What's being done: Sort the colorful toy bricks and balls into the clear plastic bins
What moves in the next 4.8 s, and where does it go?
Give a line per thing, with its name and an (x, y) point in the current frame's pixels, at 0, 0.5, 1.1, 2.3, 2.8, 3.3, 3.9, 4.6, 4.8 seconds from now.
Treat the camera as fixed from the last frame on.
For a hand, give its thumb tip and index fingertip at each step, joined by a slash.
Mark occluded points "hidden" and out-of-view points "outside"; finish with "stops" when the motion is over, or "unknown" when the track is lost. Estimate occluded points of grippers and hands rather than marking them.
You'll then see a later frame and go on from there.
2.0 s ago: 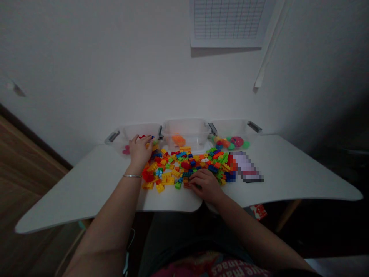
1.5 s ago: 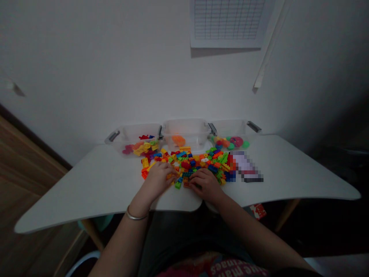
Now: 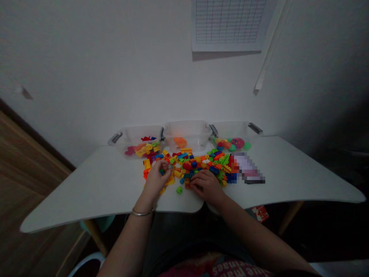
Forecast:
small teal brick: (163, 171) (189, 176) (201, 171) (226, 136) hidden hidden hidden hidden hidden
light blue brick: hidden hidden hidden hidden hidden hidden (172, 167) (196, 172) (197, 171)
left hand: (170, 169)/(168, 166) (192, 179)/(190, 166) (187, 183)/(185, 170) (181, 178)/(182, 165) (160, 171)/(157, 166) (160, 173)/(159, 171) (170, 168)/(169, 166) (184, 180)/(182, 169) (177, 180)/(173, 167)
right hand: (191, 186)/(191, 188) (195, 181)/(191, 174) (202, 173)/(198, 167) (228, 135)/(226, 136) (224, 133)/(222, 128) (197, 173)/(193, 169) (198, 174)/(193, 169) stops

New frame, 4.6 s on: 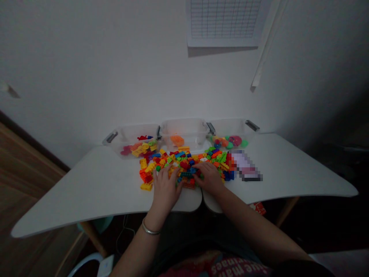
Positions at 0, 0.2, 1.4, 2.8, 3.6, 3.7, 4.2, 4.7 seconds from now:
light blue brick: (193, 171) (194, 170) (226, 131) hidden hidden hidden hidden hidden
small teal brick: hidden hidden hidden hidden hidden hidden (184, 176) (228, 132)
left hand: (181, 180)/(179, 169) (174, 180)/(170, 166) (176, 181)/(179, 174) (176, 182)/(178, 178) (173, 179)/(173, 177) (173, 178)/(174, 176) stops
right hand: (195, 174)/(192, 169) (195, 173)/(193, 167) (228, 133)/(228, 130) (183, 184)/(179, 177) (179, 185)/(176, 181) (179, 185)/(176, 182) (184, 178)/(180, 174) (228, 130)/(227, 129)

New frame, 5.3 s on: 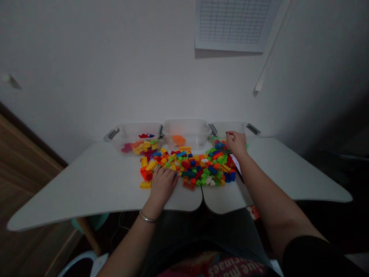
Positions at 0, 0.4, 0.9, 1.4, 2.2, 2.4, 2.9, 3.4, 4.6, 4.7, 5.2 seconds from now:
light blue brick: hidden hidden hidden (178, 177) (228, 139) (239, 128) (227, 136) hidden hidden hidden hidden
small green brick: hidden hidden hidden hidden hidden hidden hidden hidden (204, 174) (203, 174) (196, 172)
left hand: (177, 175)/(176, 175) (178, 175)/(176, 175) (178, 176)/(177, 176) (177, 177)/(175, 174) (175, 175)/(175, 172) (174, 176)/(175, 172) (175, 176)/(175, 171) (174, 176)/(175, 171) (178, 176)/(180, 172) (181, 176)/(182, 172) (194, 174)/(194, 172)
right hand: (228, 135)/(225, 134) (219, 161)/(216, 154) (211, 178)/(207, 170) (182, 182)/(178, 176) (227, 140)/(226, 138) (238, 129)/(237, 127) (229, 134)/(227, 134) (222, 140)/(218, 138) (201, 175)/(200, 171) (200, 175)/(199, 171) (200, 176)/(197, 171)

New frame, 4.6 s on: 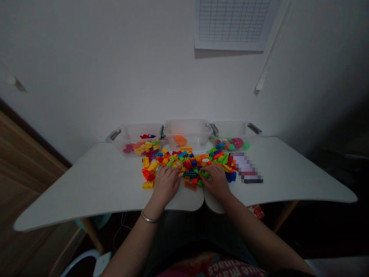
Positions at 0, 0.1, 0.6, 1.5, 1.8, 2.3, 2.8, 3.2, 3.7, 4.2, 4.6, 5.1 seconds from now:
small green brick: (205, 175) (204, 174) (197, 173) hidden hidden hidden hidden hidden hidden hidden hidden hidden
small yellow brick: hidden hidden hidden hidden hidden hidden hidden hidden (197, 173) (204, 172) (230, 135) (231, 134)
left hand: (179, 177)/(181, 173) (182, 176)/(183, 172) (195, 174)/(195, 172) (152, 138)/(152, 139) (153, 139)/(154, 136) (180, 164)/(182, 162) (181, 176)/(182, 174) (182, 174)/(182, 176) (196, 177)/(197, 170) (187, 176)/(188, 166) stops
right hand: (202, 175)/(201, 171) (201, 176)/(200, 171) (201, 176)/(198, 171) (204, 177)/(199, 175) (204, 177)/(199, 177) (204, 177)/(199, 176) (204, 177)/(199, 176) (203, 177)/(199, 176) (202, 177)/(199, 175) (205, 174)/(204, 172) (230, 137)/(229, 135) (233, 133)/(231, 134)

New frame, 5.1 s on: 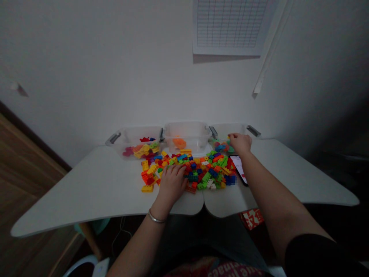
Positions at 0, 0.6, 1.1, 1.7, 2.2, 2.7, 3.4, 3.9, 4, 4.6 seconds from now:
small orange brick: hidden hidden hidden hidden (195, 161) (188, 177) (155, 149) hidden hidden hidden
left hand: (184, 178)/(186, 168) (184, 179)/(183, 171) (185, 180)/(184, 172) (185, 180)/(184, 173) (185, 180)/(184, 172) (185, 182)/(188, 179) (157, 151)/(157, 150) (145, 141)/(144, 144) (145, 143)/(145, 145) (163, 161)/(161, 152)
right hand: (232, 135)/(229, 136) (212, 149)/(209, 149) (206, 158)/(207, 156) (207, 157)/(206, 156) (196, 161)/(194, 159) (192, 179)/(189, 180) (197, 176)/(194, 173) (195, 179)/(192, 178) (195, 178)/(192, 178) (195, 177)/(192, 174)

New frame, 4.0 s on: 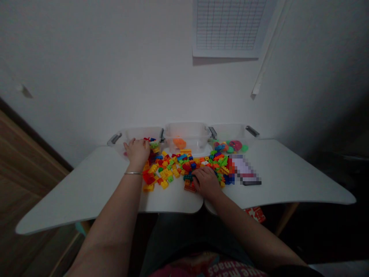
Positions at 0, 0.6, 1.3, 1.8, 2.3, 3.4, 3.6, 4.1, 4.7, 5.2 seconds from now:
yellow-orange brick: hidden hidden hidden hidden hidden (187, 173) (185, 177) (175, 171) (150, 137) hidden
left hand: (146, 142)/(146, 145) (163, 160)/(161, 152) (181, 180)/(182, 172) (181, 181)/(181, 175) (180, 182)/(182, 175) (181, 182)/(187, 172) (182, 183)/(187, 179) (177, 173)/(177, 168) (151, 138)/(150, 136) (154, 141)/(153, 138)
right hand: (194, 177)/(192, 176) (194, 176)/(191, 173) (195, 174)/(193, 170) (205, 157)/(204, 155) (206, 158)/(206, 158) (190, 176)/(189, 175) (187, 182)/(188, 181) (194, 174)/(193, 168) (193, 174)/(193, 173) (194, 173)/(194, 168)

